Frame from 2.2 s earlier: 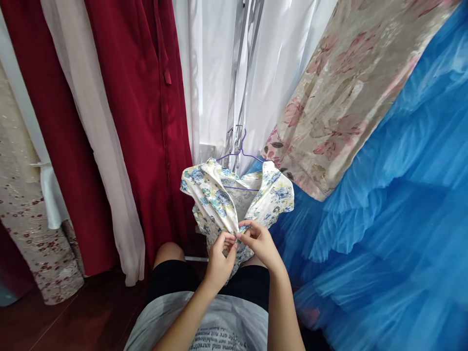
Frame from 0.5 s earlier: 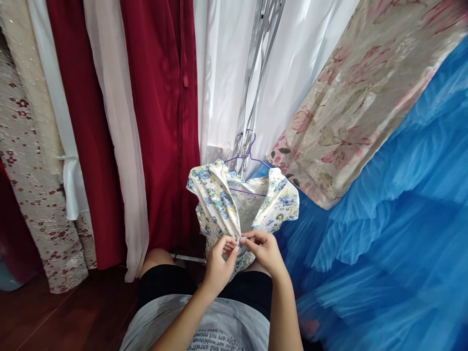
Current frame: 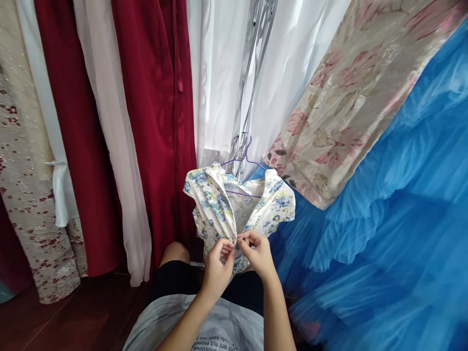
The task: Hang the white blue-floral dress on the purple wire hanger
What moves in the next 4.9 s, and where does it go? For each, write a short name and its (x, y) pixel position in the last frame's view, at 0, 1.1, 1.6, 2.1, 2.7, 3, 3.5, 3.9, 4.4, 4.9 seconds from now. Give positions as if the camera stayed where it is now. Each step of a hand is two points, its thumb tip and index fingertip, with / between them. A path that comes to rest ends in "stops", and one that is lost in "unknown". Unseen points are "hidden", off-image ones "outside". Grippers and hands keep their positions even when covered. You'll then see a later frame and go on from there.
white blue-floral dress: (237, 216) (235, 215) (233, 221) (228, 215) (229, 246) (233, 264) (252, 230) (224, 221) (230, 209) (226, 219)
left hand: (235, 249)/(234, 249) (241, 237)/(246, 237) (247, 162)/(247, 167) (176, 165)/(179, 168) (244, 200)/(244, 203) (246, 232)/(244, 234) (216, 223)/(203, 224) (206, 182)/(195, 190) unknown
right hand: (237, 239)/(236, 240) (251, 172)/(248, 171) (248, 177)/(246, 183) (233, 212)/(235, 218) (231, 240)/(229, 219) (249, 226)/(245, 234) (298, 183)/(296, 179) (254, 169)/(251, 176) (260, 169)/(260, 170) (270, 194)/(264, 200)

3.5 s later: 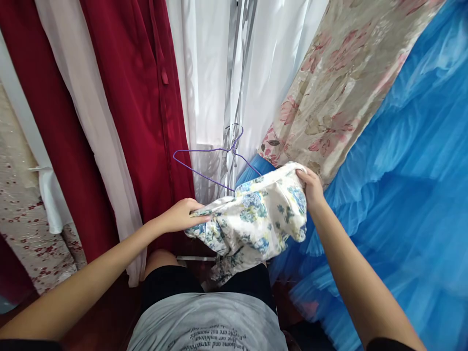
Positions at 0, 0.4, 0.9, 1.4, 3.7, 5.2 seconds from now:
white blue-floral dress: (249, 222) (220, 215) (226, 203) (223, 213) (215, 212) (224, 208)
left hand: (212, 218)/(199, 220) (198, 179)/(188, 187) unknown
right hand: (291, 172)/(289, 169) (248, 161)/(245, 169) (253, 161)/(253, 162) (264, 185)/(259, 192) (224, 235)/(230, 233) (237, 164)/(235, 171)

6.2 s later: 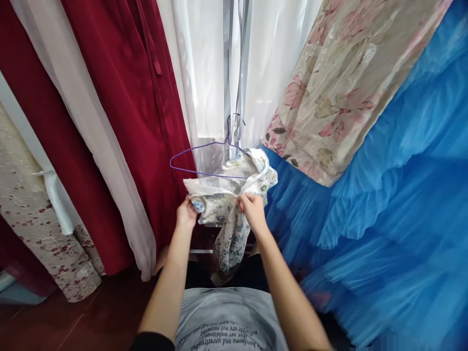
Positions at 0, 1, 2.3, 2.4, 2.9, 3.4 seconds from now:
white blue-floral dress: (233, 207) (254, 250) (215, 215) (218, 214) (233, 202) (226, 210)
left hand: (190, 193)/(190, 195) (212, 244)/(203, 246) (197, 150)/(205, 149) (195, 149)/(203, 145) (185, 152)/(182, 158) (176, 164)/(178, 174)
right hand: (239, 201)/(238, 211) (279, 221)/(275, 215) (243, 186)/(244, 193) (255, 182)/(253, 173) (269, 159)/(268, 163) (275, 162)/(264, 173)

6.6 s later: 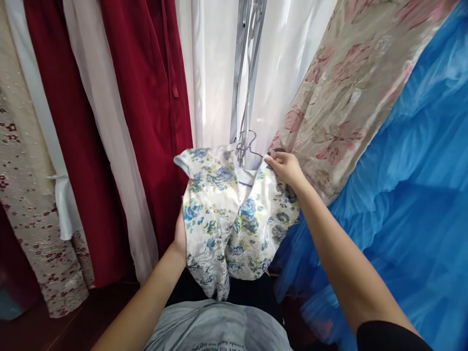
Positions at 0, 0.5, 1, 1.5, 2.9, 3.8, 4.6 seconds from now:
white blue-floral dress: (233, 216) (235, 221) (237, 221) (239, 218) (247, 227) (254, 277) (221, 227)
left hand: (191, 202)/(207, 201) (223, 243)/(219, 233) (215, 243)/(201, 230) (246, 255)/(246, 256) (210, 209)/(211, 214) (245, 267)/(244, 264) (186, 176)/(182, 177)
right hand: (266, 158)/(270, 165) (264, 208)/(259, 215) (249, 235)/(251, 255) (252, 192)/(251, 201) (275, 217)/(269, 221) unknown

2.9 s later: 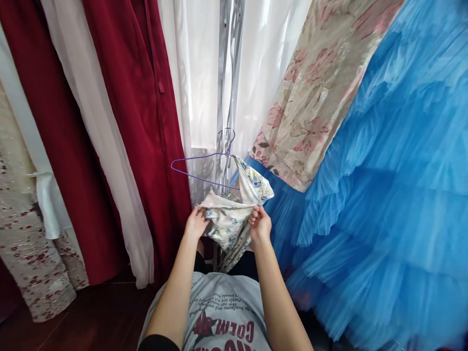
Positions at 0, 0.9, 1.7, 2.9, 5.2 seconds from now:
white blue-floral dress: (234, 214) (239, 256) (210, 215) (215, 210) (208, 205)
left hand: (199, 201)/(200, 206) (231, 247)/(232, 246) (174, 169)/(170, 170) (174, 163)/(184, 169) (190, 200)/(202, 198)

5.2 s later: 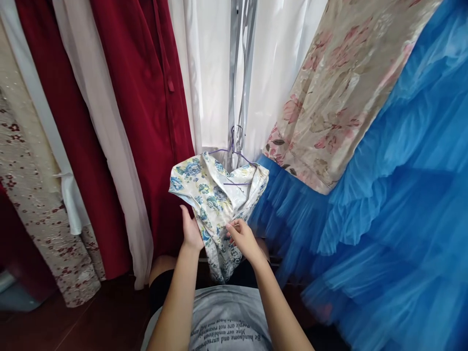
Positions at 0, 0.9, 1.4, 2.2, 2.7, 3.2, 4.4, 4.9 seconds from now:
white blue-floral dress: (219, 207) (225, 210) (227, 210) (227, 211) (224, 204) (239, 229) (262, 240) (244, 213)
left hand: (201, 202)/(214, 200) (199, 218)/(195, 208) (235, 239)/(236, 238) (230, 162)/(235, 161) (173, 165)/(174, 168) (216, 201)/(219, 202) (242, 248)/(242, 249) (212, 214)/(213, 222)
right hand: (228, 224)/(231, 227) (240, 227)/(241, 238) (233, 225)/(233, 233) (236, 160)/(236, 167) (226, 189)/(227, 195) (236, 212)/(236, 219) (273, 203)/(277, 205) (266, 163)/(268, 163)

